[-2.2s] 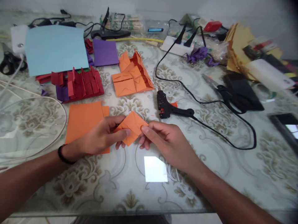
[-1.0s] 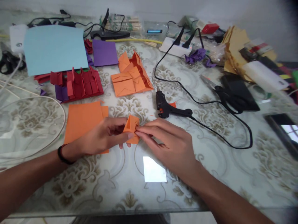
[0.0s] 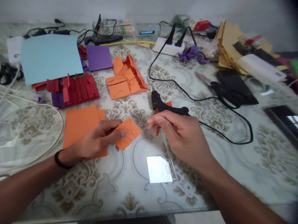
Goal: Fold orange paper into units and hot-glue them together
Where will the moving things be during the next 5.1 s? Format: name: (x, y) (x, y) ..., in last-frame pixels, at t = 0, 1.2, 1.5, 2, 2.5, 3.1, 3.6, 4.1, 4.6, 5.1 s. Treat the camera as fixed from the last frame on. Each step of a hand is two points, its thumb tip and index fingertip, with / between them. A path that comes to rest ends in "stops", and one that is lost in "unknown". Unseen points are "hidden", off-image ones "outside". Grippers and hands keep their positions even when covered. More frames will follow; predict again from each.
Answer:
small folded orange paper unit: (127, 133) (128, 138) (125, 139) (126, 140) (127, 136) (123, 140) (123, 139) (126, 140) (128, 144) (129, 148)
left hand: (127, 130)/(119, 141) (129, 133)/(115, 143) (129, 140)/(112, 143) (127, 134)/(111, 145) (126, 129)/(118, 144) (139, 159)/(135, 146) (128, 147)/(129, 151) (124, 147)/(128, 137) (127, 149)/(130, 139) (126, 156)/(134, 139)
right hand: (156, 116)/(149, 126) (130, 138)/(143, 149) (130, 138)/(137, 150) (130, 139)/(138, 150) (148, 123)/(134, 113) (133, 145)/(131, 132) (137, 140)/(136, 142) (131, 145)/(133, 129) (136, 145)/(133, 124) (137, 145)/(130, 125)

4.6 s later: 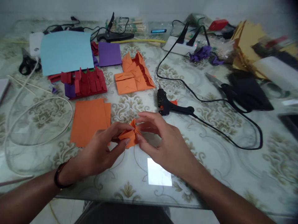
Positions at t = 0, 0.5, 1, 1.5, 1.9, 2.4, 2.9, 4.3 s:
small folded orange paper unit: (130, 134) (131, 138) (134, 140) (132, 136) (131, 135) (133, 137) (136, 140) (130, 136)
left hand: (129, 140)/(133, 131) (128, 145)/(137, 130) (131, 145)/(135, 141) (130, 149)/(133, 147) (129, 145)/(127, 146) (132, 148)/(129, 143) (131, 148)/(130, 143) (116, 142)/(121, 146)
right hand: (138, 137)/(137, 116) (139, 137)/(134, 117) (143, 137)/(132, 125) (140, 138)/(136, 129) (142, 134)/(138, 128) (141, 133)/(135, 130) (144, 130)/(138, 132) (139, 145)/(138, 146)

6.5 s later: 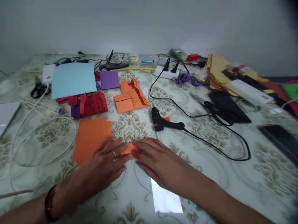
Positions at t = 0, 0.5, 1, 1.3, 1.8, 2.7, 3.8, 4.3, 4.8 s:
panel of joined orange paper units: (131, 100) (133, 99) (134, 109) (134, 112) (134, 111) (133, 113) (152, 136) (150, 138) (151, 140)
black hot glue gun: (162, 123) (160, 122) (169, 115) (180, 108) (182, 108) (194, 100) (204, 119) (194, 140) (189, 143)
left hand: (124, 164)/(131, 158) (127, 110)/(124, 97) (132, 122)/(125, 113) (135, 127)/(132, 117) (140, 113)/(139, 117) (134, 100)/(130, 99) (149, 137)/(158, 130) (147, 150)/(153, 143) (146, 149)/(153, 142)
right hand: (139, 164)/(132, 157) (168, 128)/(162, 119) (175, 123)/(171, 113) (178, 114)/(177, 114) (179, 113)/(181, 114) (189, 106)/(187, 106) (188, 122)/(198, 126) (178, 143)/(184, 146) (174, 146)/(176, 146)

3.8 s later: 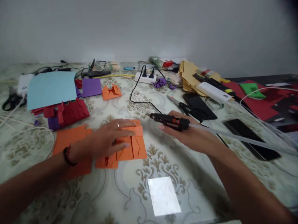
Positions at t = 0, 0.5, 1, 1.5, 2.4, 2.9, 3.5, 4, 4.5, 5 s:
black hot glue gun: (170, 121) (165, 141) (160, 143) (161, 145) (168, 142) (172, 140) (174, 145) (171, 145) (169, 145) (166, 145)
left hand: (126, 142)/(135, 134) (126, 155)/(132, 147) (126, 154)/(133, 146) (126, 153)/(132, 147) (125, 152)/(132, 146) (125, 152)/(132, 146) (125, 153)/(132, 146) (126, 151)/(133, 146) (125, 153)/(133, 146) (125, 153)/(130, 147)
right hand: (158, 125)/(168, 128) (153, 145)/(158, 147) (151, 148)/(152, 148) (151, 149)/(153, 149) unknown

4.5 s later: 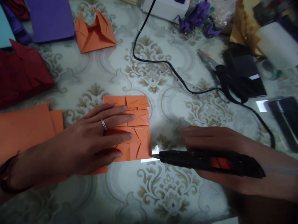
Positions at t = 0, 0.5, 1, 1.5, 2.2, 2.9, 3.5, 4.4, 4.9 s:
black hot glue gun: (201, 148) (195, 147) (183, 145) (182, 146) (187, 154) (191, 169) (211, 168) (214, 166) (209, 161)
left hand: (119, 150)/(132, 140) (118, 150)/(126, 143) (118, 148)/(124, 144) (118, 149)/(126, 144) (118, 149)/(125, 143) (118, 149)/(126, 143) (118, 149)/(124, 143) (119, 150)/(125, 144) (118, 149)/(126, 142)

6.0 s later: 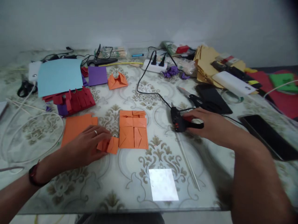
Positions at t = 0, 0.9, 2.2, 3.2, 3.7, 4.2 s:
small folded orange paper unit: (108, 146) (149, 149) (147, 137) (143, 138) stops
left hand: (106, 150)/(112, 140) (148, 156)/(149, 140) (126, 145)/(129, 138) (126, 142)/(131, 137) (125, 143)/(134, 134) (126, 143)/(134, 136)
right hand: (189, 125)/(182, 118) (151, 154)/(148, 145) (148, 146)/(147, 136) (143, 147)/(141, 136) stops

